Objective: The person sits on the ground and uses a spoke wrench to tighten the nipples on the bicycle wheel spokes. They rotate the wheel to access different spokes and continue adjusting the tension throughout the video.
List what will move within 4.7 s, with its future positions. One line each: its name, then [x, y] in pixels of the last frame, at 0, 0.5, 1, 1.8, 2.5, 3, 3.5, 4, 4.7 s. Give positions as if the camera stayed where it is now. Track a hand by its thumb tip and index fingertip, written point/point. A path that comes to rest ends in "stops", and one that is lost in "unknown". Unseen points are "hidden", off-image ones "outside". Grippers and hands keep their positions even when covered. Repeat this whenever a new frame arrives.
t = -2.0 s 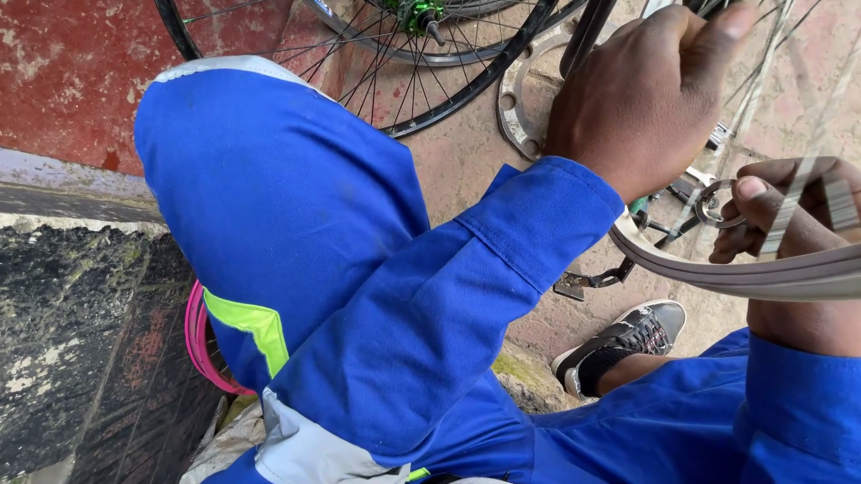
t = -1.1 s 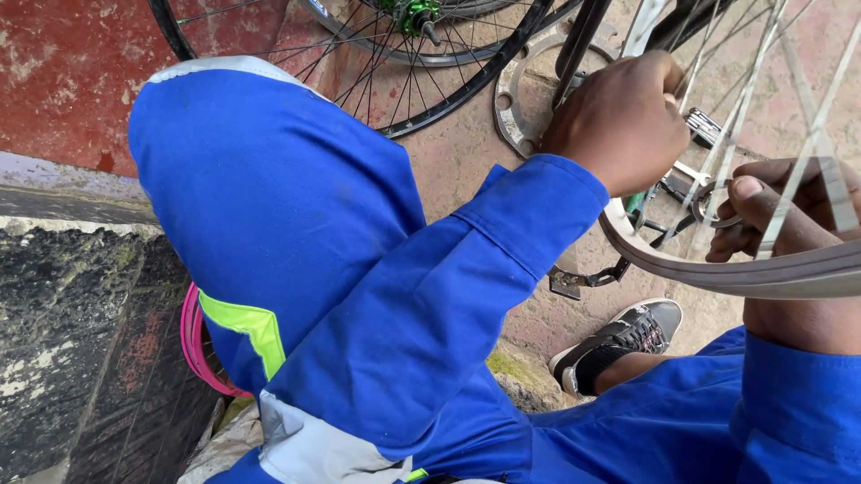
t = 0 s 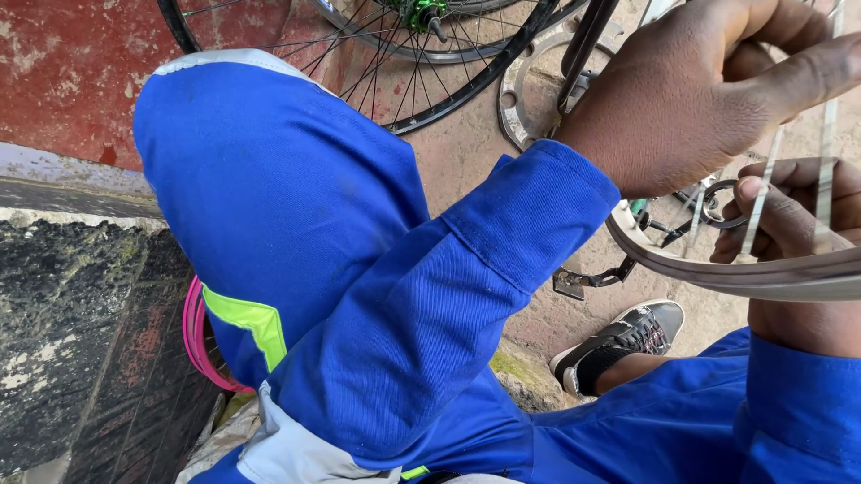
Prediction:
left hand: [842, 66]/[826, 64] [812, 94]/[789, 96] [795, 43]/[776, 58] [677, 153]/[701, 141] [691, 151]/[706, 133] [699, 141]/[673, 98] [710, 144]/[665, 199] [709, 142]/[654, 217] [712, 133]/[693, 142]
right hand: [758, 183]/[769, 175] [751, 182]/[765, 180] [734, 191]/[746, 176] [666, 201]/[666, 186] [666, 203]/[670, 190] [652, 213]/[661, 197] [680, 233]/[667, 200] [663, 213]/[667, 196] [664, 208]/[676, 187]

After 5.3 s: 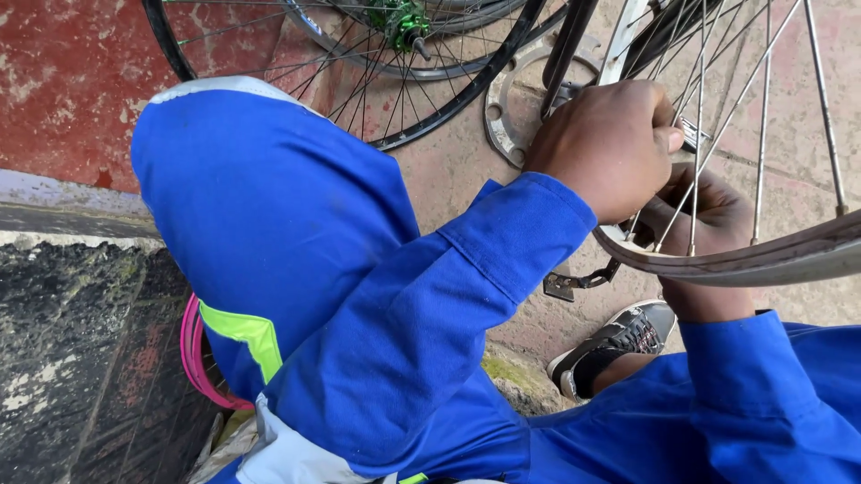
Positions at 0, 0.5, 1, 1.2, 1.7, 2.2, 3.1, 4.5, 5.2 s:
silver bicycle wheel: [743, 137] [748, 133] [760, 138] [761, 139] [740, 137] [739, 137] [738, 137] [732, 144] [729, 145]
round metal spoke wrench: hidden [716, 190] [728, 194] [730, 197] [719, 202] [712, 199] [708, 202] [695, 208] [698, 215]
left hand: [666, 132]/[658, 139] [600, 134]/[591, 130] [629, 98]/[617, 114] [687, 76]/[651, 133] [686, 84]/[657, 126] [797, 35]/outside [727, 94]/[696, 64] [737, 85]/[690, 79] [627, 136]/[640, 92]
right hand: [641, 194]/[646, 188] [743, 177]/[752, 160] [765, 202]/[782, 175] [756, 196]/[764, 168] [749, 193]/[759, 180] [742, 186]/[753, 175] [734, 187]/[745, 176] [716, 187]/[723, 178] [715, 199]/[721, 185]

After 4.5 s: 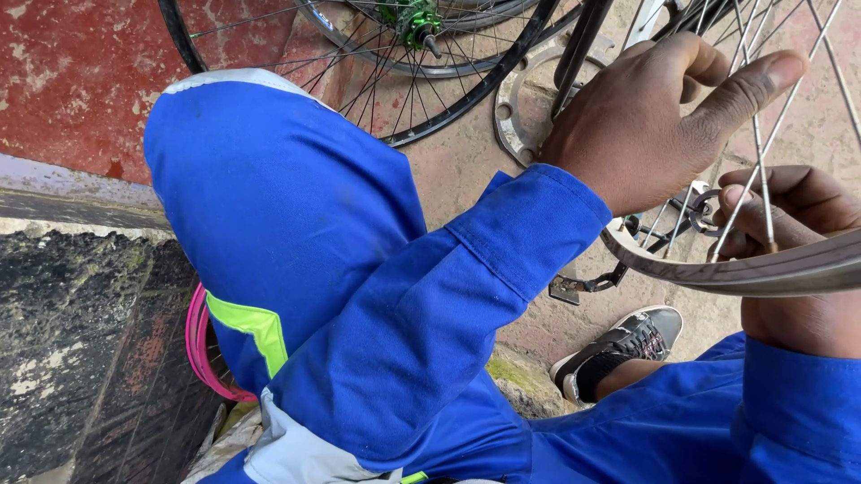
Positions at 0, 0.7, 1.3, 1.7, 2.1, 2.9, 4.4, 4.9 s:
silver bicycle wheel: [756, 145] [751, 148] [747, 148] [746, 153] [746, 154] [743, 155] [762, 172] [777, 133]
round metal spoke wrench: [713, 212] [715, 219] [709, 217] [697, 214] [680, 211] hidden hidden hidden
left hand: [765, 83]/[714, 79] [645, 137]/[660, 93] [762, 86]/[751, 83] [678, 82]/[681, 86] [659, 155]/[670, 164] [691, 159]/[690, 138] [705, 162]/[705, 137] [662, 188]/[661, 171]
right hand: [736, 191]/[743, 183] [735, 203]/[741, 189] [731, 191]/[741, 188] [718, 198]/[721, 180] [695, 205]/[700, 190] [673, 216]/[674, 196] [660, 218]/[664, 197] [778, 285]/[743, 264]

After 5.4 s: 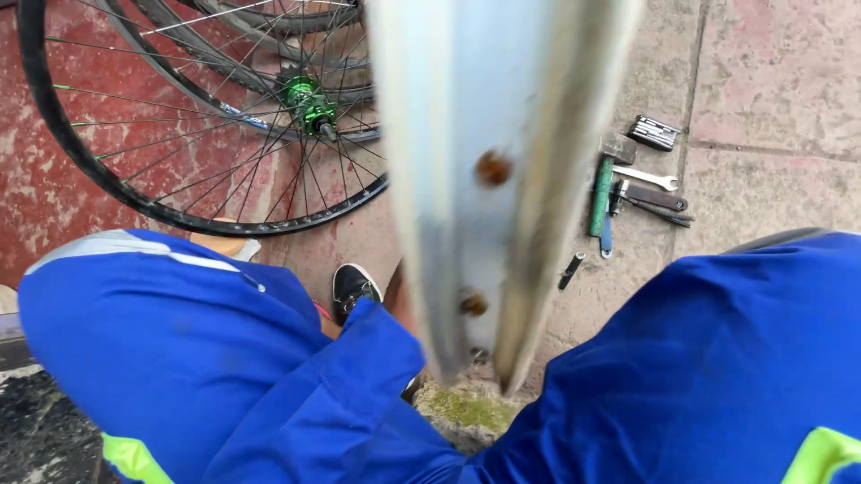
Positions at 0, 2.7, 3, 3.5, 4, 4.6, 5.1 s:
silver bicycle wheel: [491, 148] [502, 160] [485, 175] [458, 218] [475, 218] [503, 211] [478, 235]
round metal spoke wrench: hidden hidden hidden [482, 314] [523, 294] hidden hidden
left hand: [506, 259]/[497, 245] [441, 279]/[430, 252] [423, 269]/[418, 256] [380, 342]/[431, 268] [423, 337]/[451, 253] [471, 315]/[464, 274] [439, 258]/[431, 251]
right hand: [775, 220]/[760, 191] [624, 389]/[604, 337] [472, 326]/[475, 295] [501, 321]/[506, 343] [529, 304]/[526, 313] [505, 309]/[512, 293] [509, 288]/[516, 277]

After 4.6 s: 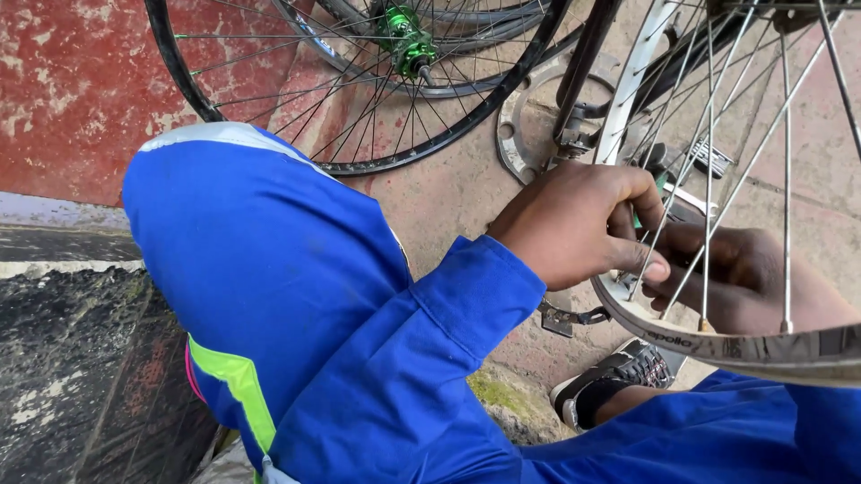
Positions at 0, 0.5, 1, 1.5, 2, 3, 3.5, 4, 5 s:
silver bicycle wheel: [743, 168] [731, 184] [730, 184] [735, 181] [740, 181] [720, 206] [723, 187] [713, 187] [692, 211]
round metal spoke wrench: hidden hidden hidden hidden hidden [796, 175] [781, 182] [780, 185] [778, 193]
left hand: [651, 272]/[646, 229] [661, 202]/[638, 194] [692, 201]/[658, 199] [696, 217]/[671, 201] [699, 215]/[674, 218] [701, 159]/[710, 130] [629, 195]/[648, 175] [618, 166]/[618, 176] [686, 193]/[700, 171]
right hand: [648, 278]/[642, 265] [645, 259]/[645, 251] [644, 257]/[653, 257] [673, 262]/[651, 253] [681, 231]/[679, 230] [772, 175]/[765, 148] [795, 180]/[792, 143] unknown

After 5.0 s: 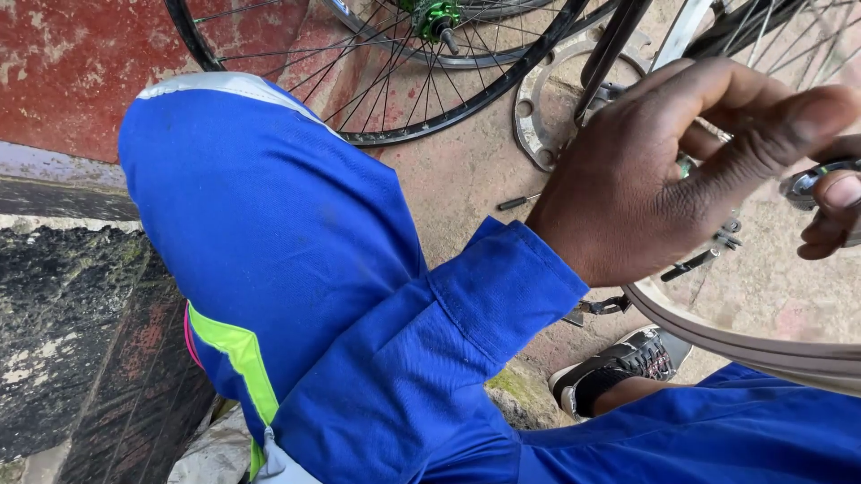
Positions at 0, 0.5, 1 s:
silver bicycle wheel: [770, 181] [782, 169] [849, 154]
round metal spoke wrench: [817, 184] [825, 177] [858, 163]
left hand: [795, 148]/[769, 141] [623, 171]/[620, 145] [629, 166]/[606, 166]
right hand: [810, 193]/[767, 177] [824, 170]/[830, 142] [855, 174]/outside

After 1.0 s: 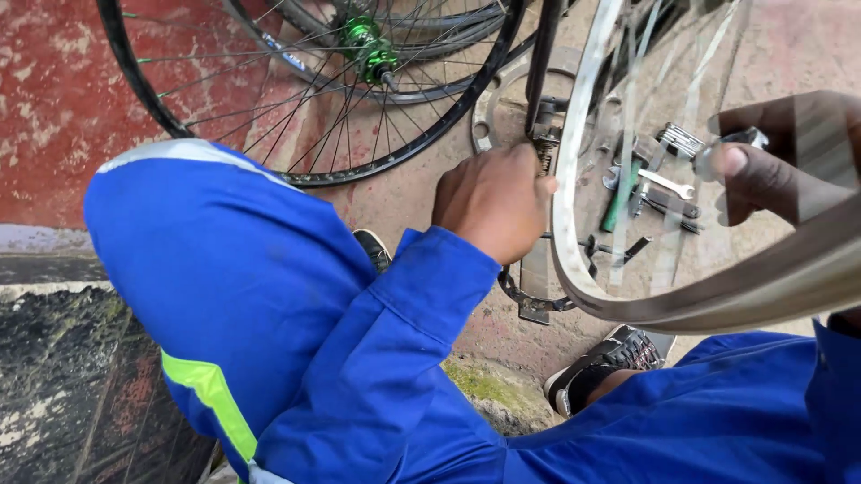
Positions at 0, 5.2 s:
silver bicycle wheel: [713, 148] [619, 155]
left hand: [544, 182]/[527, 185] [562, 162]/[567, 149]

